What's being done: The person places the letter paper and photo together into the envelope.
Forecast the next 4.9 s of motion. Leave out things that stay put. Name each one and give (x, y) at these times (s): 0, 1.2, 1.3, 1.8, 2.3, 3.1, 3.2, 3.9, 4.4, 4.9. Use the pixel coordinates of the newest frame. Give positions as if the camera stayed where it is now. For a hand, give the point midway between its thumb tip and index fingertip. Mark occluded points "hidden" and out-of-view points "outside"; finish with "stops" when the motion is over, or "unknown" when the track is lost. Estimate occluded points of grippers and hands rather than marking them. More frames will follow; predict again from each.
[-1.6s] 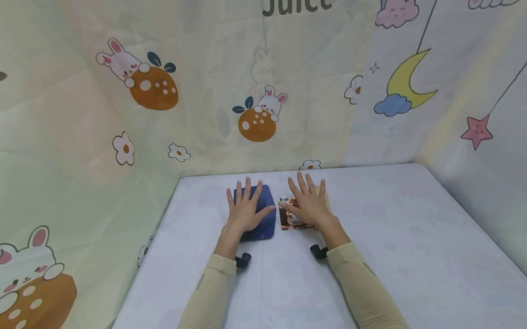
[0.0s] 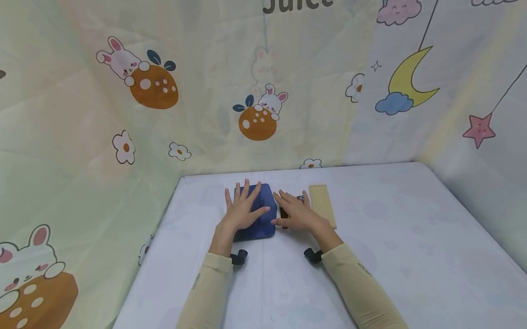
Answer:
left hand: (266, 197) (265, 210) (265, 210) (266, 212) (265, 219) (262, 221) (262, 222) stops
right hand: (274, 208) (270, 224) stops

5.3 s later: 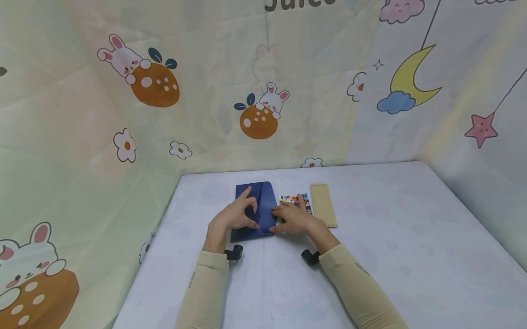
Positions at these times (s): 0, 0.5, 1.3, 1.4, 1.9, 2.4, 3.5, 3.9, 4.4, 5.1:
colorful hamster photo: (296, 210) (296, 210) (296, 210) (296, 210) (296, 210) (297, 210) (297, 212) (295, 209) (295, 201) (298, 187)
right hand: (272, 223) (273, 220) (286, 209) (289, 209) (295, 206) (297, 207) (297, 206) (299, 205) (302, 194) (304, 183)

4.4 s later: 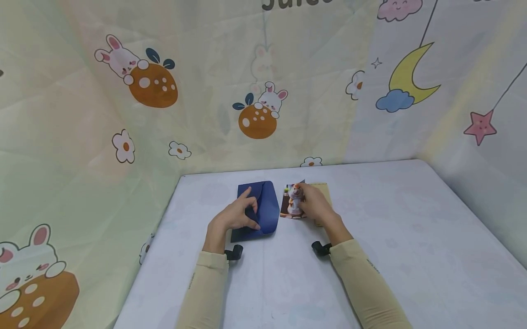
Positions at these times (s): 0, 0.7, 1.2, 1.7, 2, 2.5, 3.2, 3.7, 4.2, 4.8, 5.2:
colorful hamster photo: (294, 200) (297, 186) (289, 186) (282, 190) (279, 197) (272, 208) (269, 205) stops
right hand: (302, 194) (304, 182) (296, 183) (288, 188) (285, 194) (280, 203) stops

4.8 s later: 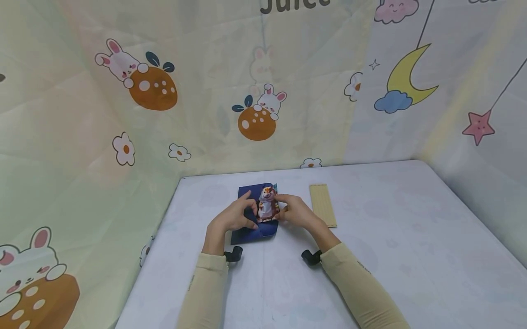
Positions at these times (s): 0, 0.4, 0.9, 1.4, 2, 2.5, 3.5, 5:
right hand: (278, 207) (277, 207) (274, 209) (272, 210) (272, 212) (267, 213) (267, 213) (264, 219)

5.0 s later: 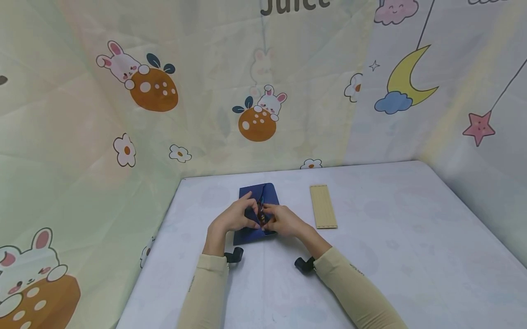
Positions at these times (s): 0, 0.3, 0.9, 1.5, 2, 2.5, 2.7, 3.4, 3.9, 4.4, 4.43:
right hand: (265, 220) (264, 220) (267, 216) (281, 204) (288, 198) (293, 196) (295, 196) (297, 194) stops

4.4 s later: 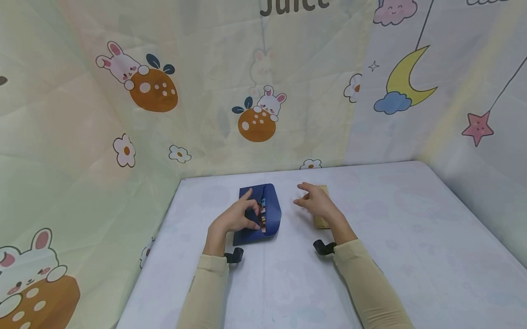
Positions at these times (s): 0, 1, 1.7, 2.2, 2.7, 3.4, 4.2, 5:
folded tan letter paper: (323, 207) (323, 207) (323, 207) (321, 206) (320, 206) (318, 205) (316, 203) (306, 194)
right hand: (298, 194) (309, 194) (312, 196) (314, 196) (316, 198) (317, 200) (318, 196) (310, 187)

